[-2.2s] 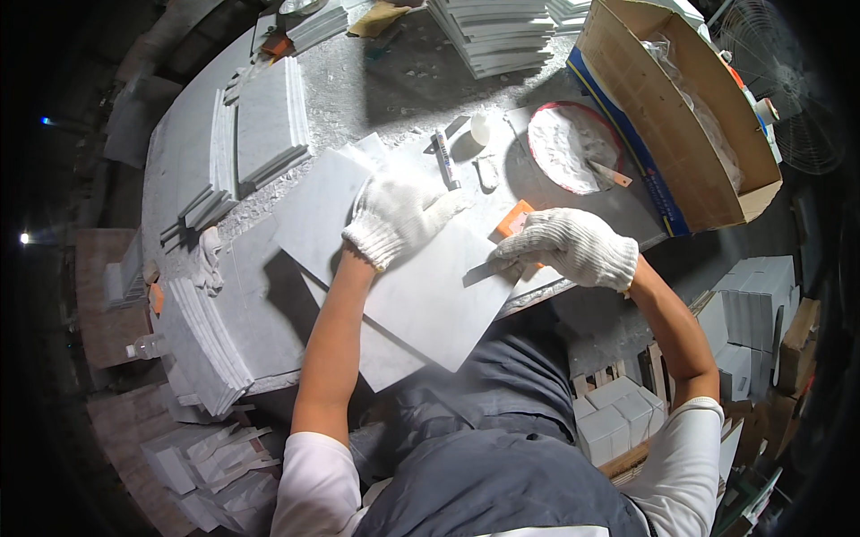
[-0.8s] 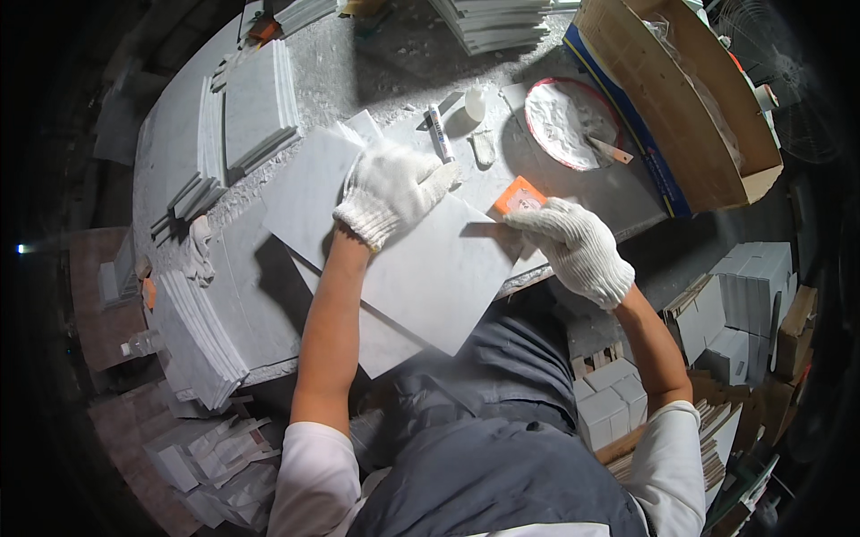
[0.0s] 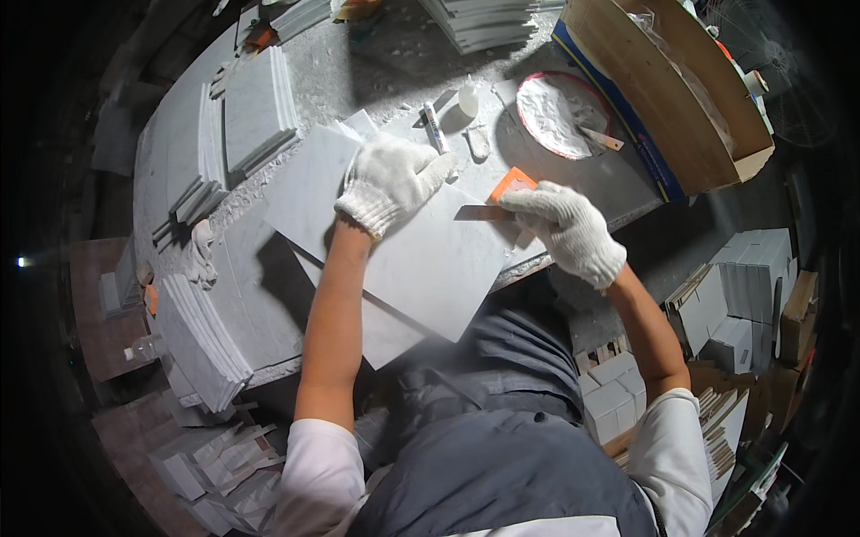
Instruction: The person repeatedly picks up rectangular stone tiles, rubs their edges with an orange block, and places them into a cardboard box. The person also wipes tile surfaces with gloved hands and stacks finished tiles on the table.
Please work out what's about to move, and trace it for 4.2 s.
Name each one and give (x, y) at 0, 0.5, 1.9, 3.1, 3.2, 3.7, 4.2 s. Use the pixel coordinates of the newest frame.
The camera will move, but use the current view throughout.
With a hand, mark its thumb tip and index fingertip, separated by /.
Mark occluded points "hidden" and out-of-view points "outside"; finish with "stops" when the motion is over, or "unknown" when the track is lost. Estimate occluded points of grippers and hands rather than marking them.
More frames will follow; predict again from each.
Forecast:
thin metal scraper blade: (481, 213) (486, 245) (481, 218) (476, 213) (487, 237) (485, 244) (482, 224)
right hand: (528, 226)/(503, 208) (529, 259)/(504, 241) (528, 231)/(506, 213) (528, 223)/(503, 210) (530, 240)/(508, 226) (530, 244)/(507, 231) (534, 239)/(498, 225)

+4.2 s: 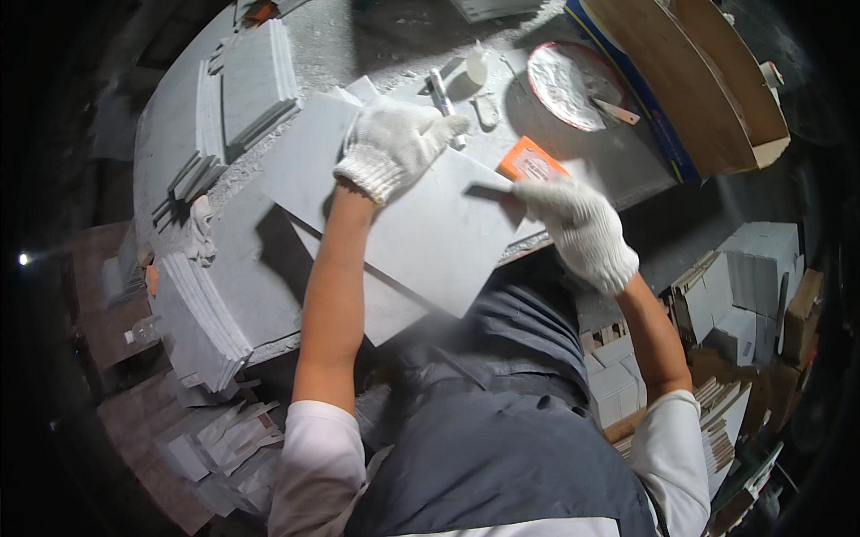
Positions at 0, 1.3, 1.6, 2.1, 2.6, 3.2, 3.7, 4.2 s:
white rectangular marble tile: (390, 205) (330, 210) (322, 219) (322, 242) (346, 277) (360, 308) (370, 290) (367, 287)
thin metal scraper blade: (490, 193) (474, 209) (466, 216) (470, 219) (528, 257) (506, 307) (526, 316) (566, 265)
left hand: (463, 129)/(439, 141) (257, 170)/(252, 157) (251, 194)/(254, 175) (263, 233)/(273, 209) (279, 321)/(290, 282) (310, 347)/(289, 316) (353, 320)/(327, 295) (488, 425)/(488, 409)
right hand: (545, 211)/(508, 194) (480, 264)/(474, 214) (472, 277)/(470, 218) (477, 287)/(470, 223) (528, 304)/(504, 270) (496, 338)/(476, 334) (520, 333)/(486, 331) (555, 288)/(543, 280)

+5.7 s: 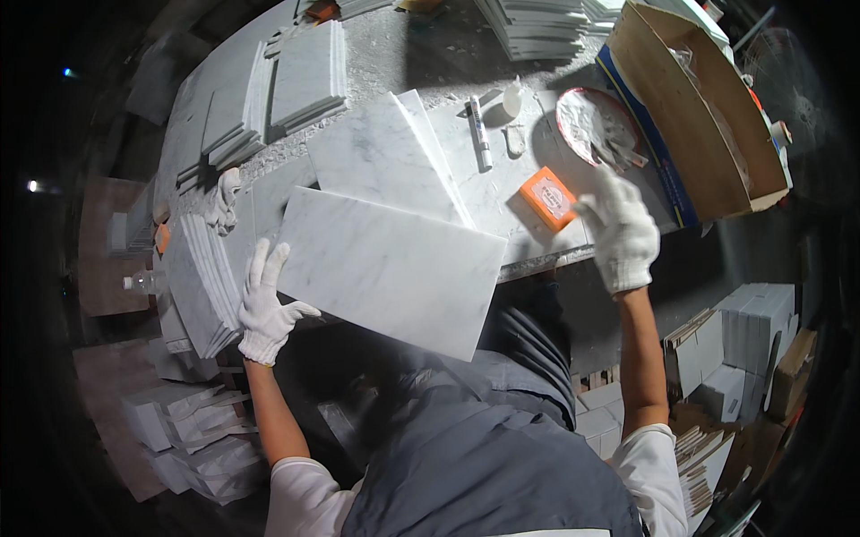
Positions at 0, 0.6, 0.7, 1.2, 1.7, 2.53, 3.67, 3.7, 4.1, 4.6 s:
white rectangular marble tile: (387, 268) (418, 250) (420, 244) (432, 241) (429, 237) (431, 248) (450, 257) (450, 255) (445, 251) (426, 246)
orange sanding block: (550, 197) (590, 203) (612, 244) (527, 260) (597, 233) (552, 199) stops
left hand: (320, 306)/(283, 249) (358, 338)/(310, 308) (355, 354)/(324, 327) (462, 222)/(454, 173) (461, 224)/(455, 175) (337, 326)/(319, 302) (433, 382)/(420, 351) (440, 398)/(432, 371) (337, 332)/(305, 310) (335, 304)/(350, 290)
right hand: (581, 208)/(601, 170) (574, 226)/(602, 205) (584, 259)/(610, 230) (508, 278)/(554, 243) (557, 247)/(614, 226) (558, 262)/(530, 238) (584, 240)/(569, 228) (588, 242)/(567, 229) (564, 254)/(547, 241) (545, 241)/(533, 244)

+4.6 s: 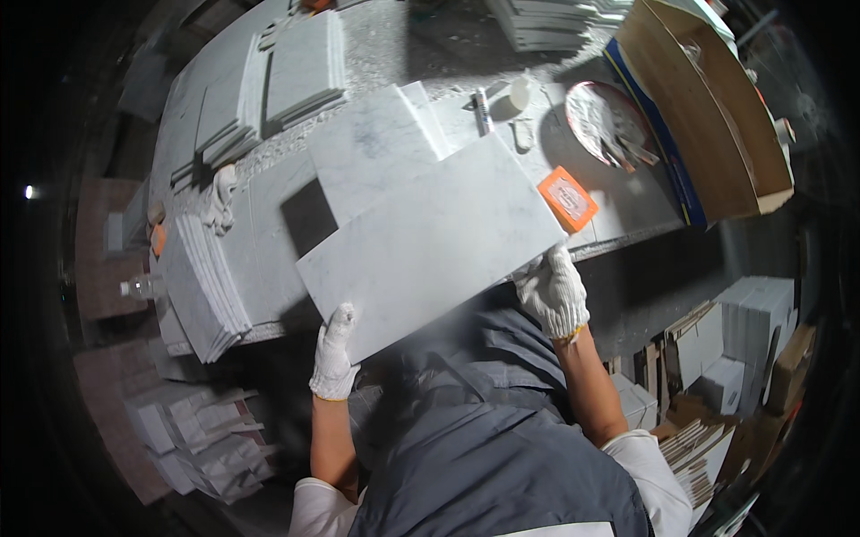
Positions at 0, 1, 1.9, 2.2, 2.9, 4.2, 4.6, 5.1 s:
white rectangular marble tile: (433, 244) (426, 250) (428, 255) (437, 260) (439, 256) (441, 259) (445, 252) (435, 251)
small white rubbing pad: (523, 134) (523, 134) (523, 134) (523, 134) (534, 136) (504, 142) hidden hidden
left hand: (339, 307)/(354, 291) (345, 317)/(357, 300) (356, 317)/(365, 302) (358, 331)/(359, 310) (347, 328)/(357, 315) (362, 331)/(365, 311) (357, 328)/(370, 312) (357, 320)/(366, 304)
right hand: (554, 238)/(541, 241) (534, 260)/(537, 261) (452, 280)/(448, 218) (566, 204)/(570, 171) (537, 143)/(539, 136) (532, 167)/(515, 150) (552, 140)/(549, 115) (461, 250)/(454, 222)

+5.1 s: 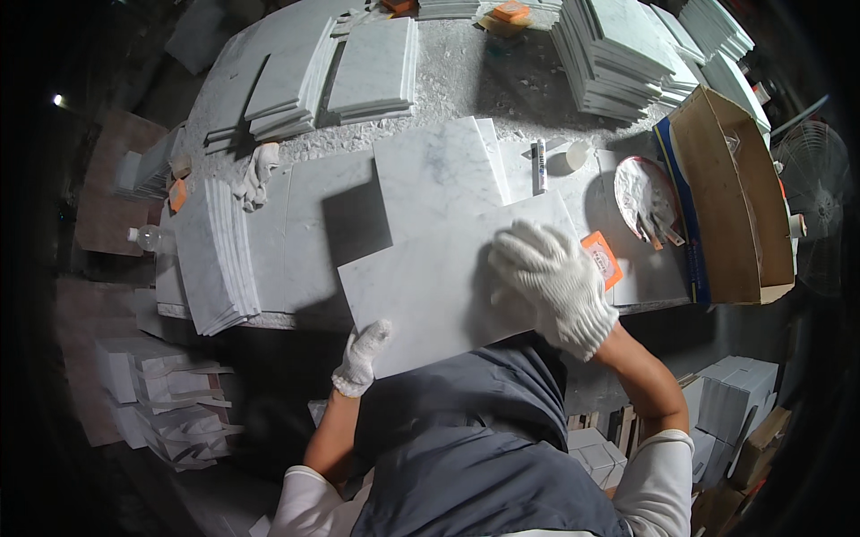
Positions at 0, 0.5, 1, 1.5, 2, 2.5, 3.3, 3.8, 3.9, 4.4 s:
white rectangular marble tile: (464, 282) (462, 281) (466, 281) (468, 285) (475, 283) (466, 274) (488, 267) stops
small white rubbing pad: hidden hidden hidden hidden hidden hidden (569, 235) (589, 223) (593, 221) (614, 208)
left hand: (374, 332)/(385, 317) (371, 331)/(378, 317) (367, 328)/(377, 316) (371, 333)/(380, 320) (379, 339)/(387, 320) (360, 288)/(366, 289) (416, 270)/(403, 236) (438, 271)/(426, 241) (440, 271)/(430, 241) (445, 272)/(435, 240)
right hand: (507, 292)/(507, 265) (485, 285)/(494, 232) (492, 316)/(489, 271) (565, 358)/(560, 362) (566, 333)/(555, 334) (580, 341)/(581, 342) (586, 293)/(600, 270) (567, 251)/(568, 243) (568, 248)/(568, 238) (607, 218)/(612, 208)

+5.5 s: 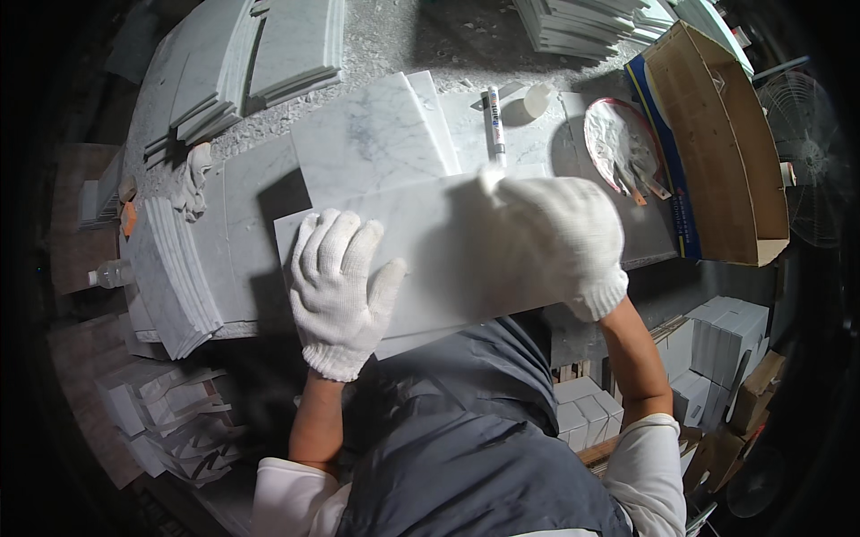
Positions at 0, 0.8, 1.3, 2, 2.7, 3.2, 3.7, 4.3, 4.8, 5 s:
white rectangular marble tile: (423, 259) (408, 262) (411, 262) (416, 261) (419, 245) (414, 278) (374, 280) (334, 259) (519, 194) (667, 163)
small white rubbing pad: (490, 177) (468, 170) (480, 179) hidden hidden hidden hidden hidden hidden hidden
left hand: (399, 264)/(376, 228) (399, 265)/(380, 227) (395, 262)/(380, 226) (472, 338)/(476, 279) (327, 285)/(342, 264) (311, 340)/(332, 314) (328, 358)/(340, 342) (317, 365)/(319, 346) (427, 352)/(438, 339) (442, 246)/(432, 208)
right hand: (533, 216)/(516, 188) (489, 203)/(488, 192) (517, 212)/(497, 190) (591, 212)/(599, 185) (548, 253)/(550, 224) (538, 275)/(541, 260) (529, 205)/(528, 175) (544, 199)/(544, 184) (555, 284)/(550, 253) (662, 228)/(654, 226)

